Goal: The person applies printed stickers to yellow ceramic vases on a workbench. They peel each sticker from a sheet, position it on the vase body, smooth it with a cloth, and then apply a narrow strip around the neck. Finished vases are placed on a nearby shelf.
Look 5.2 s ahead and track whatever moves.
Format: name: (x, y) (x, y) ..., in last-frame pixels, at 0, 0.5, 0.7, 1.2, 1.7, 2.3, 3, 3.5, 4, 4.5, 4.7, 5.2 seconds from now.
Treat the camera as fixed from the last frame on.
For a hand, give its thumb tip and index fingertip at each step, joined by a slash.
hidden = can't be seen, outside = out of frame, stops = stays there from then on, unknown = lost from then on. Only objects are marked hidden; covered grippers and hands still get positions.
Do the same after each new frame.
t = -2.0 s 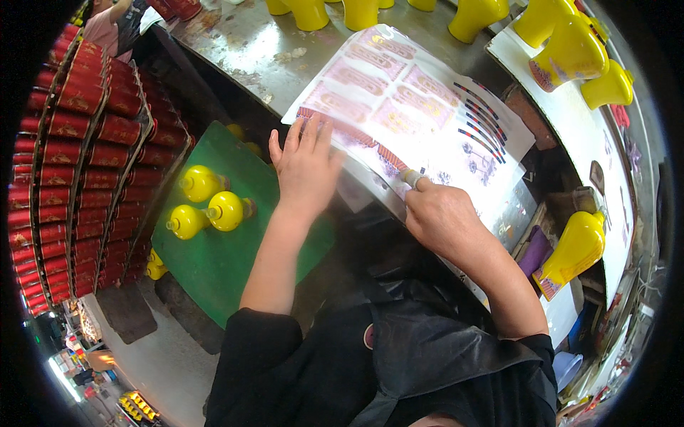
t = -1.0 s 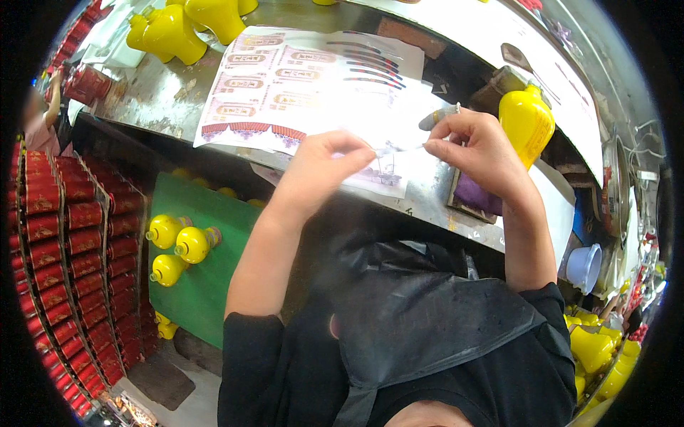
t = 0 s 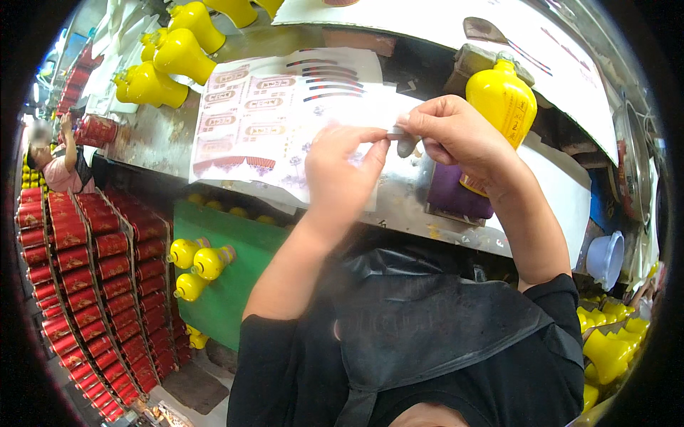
narrow red and blue sticker strip: (392, 136) (402, 122) (401, 130) (372, 159) (333, 96) (334, 94) (340, 94) (344, 94) (332, 96) stops
left hand: (383, 147)/(382, 132) (375, 138)/(374, 110) (385, 140)/(386, 117) (368, 170)/(371, 160) (310, 97)/(309, 97) (300, 92)/(301, 89) (320, 120)/(329, 105) (324, 121)/(328, 104) (339, 137)/(340, 114) (347, 180)/(347, 157) (348, 185)/(347, 160) (320, 146)/(315, 126)
right hand: (395, 120)/(395, 136) (417, 113)/(401, 122) (419, 127)/(398, 130) (381, 158)/(385, 146) (355, 96)/(361, 100) (360, 93)/(366, 97) (365, 98)/(371, 104) (375, 109)/(371, 105) (374, 106)/(370, 92) (460, 191)/(452, 164) (476, 215)/(471, 188) (518, 220)/(523, 193)

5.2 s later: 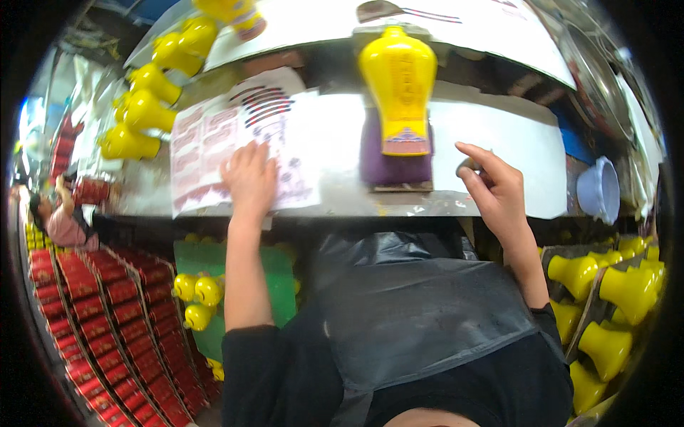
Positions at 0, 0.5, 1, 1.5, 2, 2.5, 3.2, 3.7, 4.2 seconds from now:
brown flat scraper: (377, 11) (377, 11) (377, 11) (377, 11) (368, 14) (428, 12) (446, 169) (440, 171) (435, 170)
left hand: (272, 161)/(264, 145) (378, 130)/(358, 90) (374, 107)/(351, 80) (393, 114)/(357, 77) (399, 111)/(357, 72) (367, 114)/(358, 87) (387, 117)/(357, 79) (392, 117)/(358, 77) (392, 111)/(356, 83)
right hand: (462, 173)/(457, 144) (483, 163)/(486, 143) (494, 160)/(496, 140) (471, 122)/(469, 100) (376, 13)/outside outside (421, 114)/(407, 103) (415, 118)/(407, 107) (411, 114)/(411, 108)

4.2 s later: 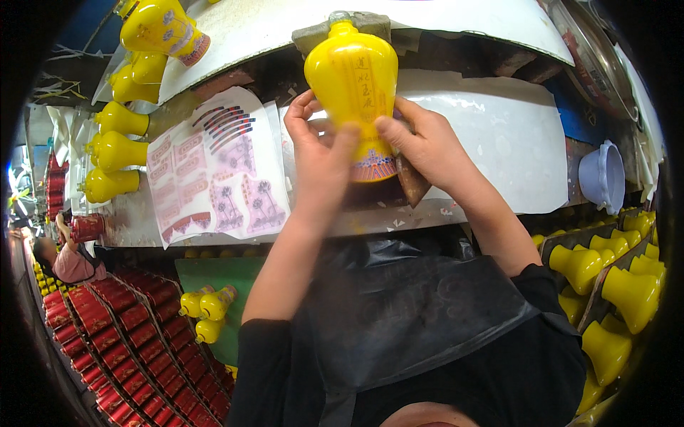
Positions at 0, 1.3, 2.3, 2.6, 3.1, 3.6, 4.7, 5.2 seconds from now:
brown flat scraper: (413, 181) (409, 179) (411, 136) (414, 138) (402, 72) (366, 180) (379, 32) (351, 123)
left hand: (353, 123)/(310, 93) (352, 119)/(308, 85) (328, 53)/(329, 47) (325, 52)/(331, 46) (285, 52)/(331, 36) (356, 62)/(333, 41) (359, 58)/(333, 41) (308, 41)/(323, 33)
right hand: (376, 123)/(380, 109) (375, 124)/(398, 74) (373, 89)/(355, 47) (375, 89)/(359, 44) (425, 97)/(424, 83) (397, 176)/(385, 172) (387, 22)/(384, 8) (363, 162)/(351, 143)

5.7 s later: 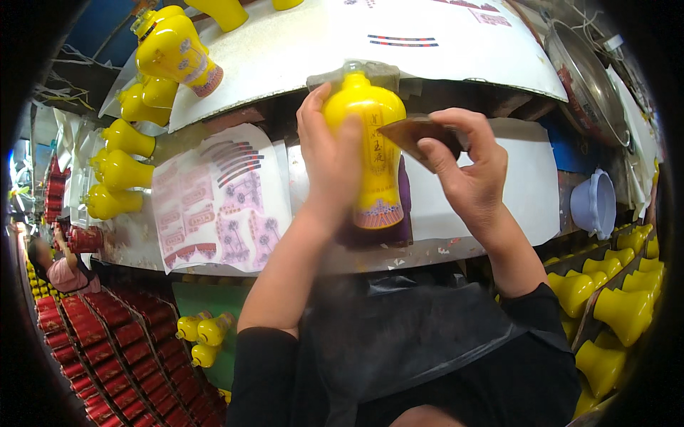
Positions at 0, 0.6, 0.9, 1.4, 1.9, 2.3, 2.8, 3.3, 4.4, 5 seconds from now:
brown flat scraper: (417, 137) (367, 69) (387, 76) (396, 190) (383, 177) (363, 225) (433, 176) (447, 210) (386, 200) (411, 186)
left hand: (353, 119)/(329, 92) (383, 165)/(321, 112) (380, 181)/(317, 124) (358, 191)/(321, 144) (378, 212)/(356, 164) (371, 208)/(345, 164) (378, 212)/(341, 158) (384, 215)/(334, 155) (382, 223)/(341, 160) (373, 212)/(341, 162)
right hand: (422, 137)/(428, 109) (361, 59)/(347, 48) (390, 66)/(382, 47) (415, 194)/(417, 186) (399, 183)/(400, 180) (396, 216)/(386, 214) (441, 177)/(445, 151) (437, 178)/(426, 177) (403, 201)/(393, 179) (411, 200)/(407, 177)

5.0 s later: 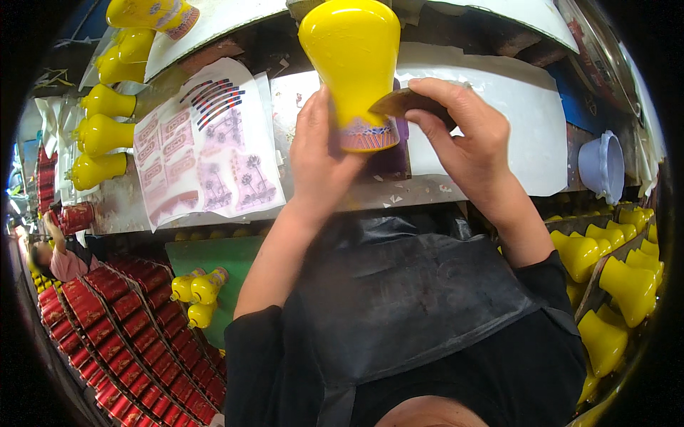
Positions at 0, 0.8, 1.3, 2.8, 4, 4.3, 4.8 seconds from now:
brown flat scraper: (408, 106) (388, 103) (398, 144) (376, 143) (408, 124) (413, 118) (411, 117)
left hand: (366, 142)/(327, 85) (385, 143)/(338, 77) (385, 149)/(320, 66) (377, 145)/(308, 70) (381, 138)/(331, 70) (381, 139)/(311, 70) (366, 116)/(318, 62)
right hand: (409, 124)/(403, 93) (402, 125)/(387, 94) (412, 138)/(402, 107) (410, 151)/(401, 140) (408, 130)/(408, 105) (412, 122)/(416, 97) (412, 114)/(419, 90)

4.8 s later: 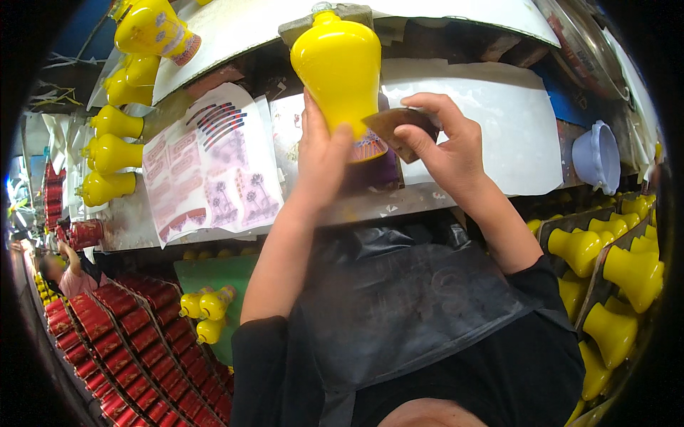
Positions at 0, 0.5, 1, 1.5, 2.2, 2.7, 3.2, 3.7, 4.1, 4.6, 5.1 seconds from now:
brown flat scraper: (398, 129) (382, 110) (378, 116) (396, 118) (492, 153) hidden hidden hidden hidden hidden hidden
blank white backing sheet: (492, 126) (492, 126) (492, 126) (492, 126) (492, 126) (492, 126) (477, 134) (479, 130) (529, 122) (537, 134) (585, 105)
left hand: (357, 131)/(311, 84) (359, 146)/(316, 84) (371, 148)/(314, 83) (347, 123)/(309, 85) (342, 134)/(297, 92) (319, 125)/(298, 91) (316, 116)/(316, 86) (322, 120)/(317, 92) (312, 125)/(312, 94) stops
right hand: (398, 126)/(403, 103) (385, 117)/(384, 102) (386, 119)/(382, 100) (394, 112)/(403, 88) (487, 115)/(480, 131) (441, 190)/(449, 184) (446, 186)/(449, 186) (449, 154)/(452, 152) (548, 167)/(547, 176) (504, 154)/(512, 139) (621, 143)/(613, 119)

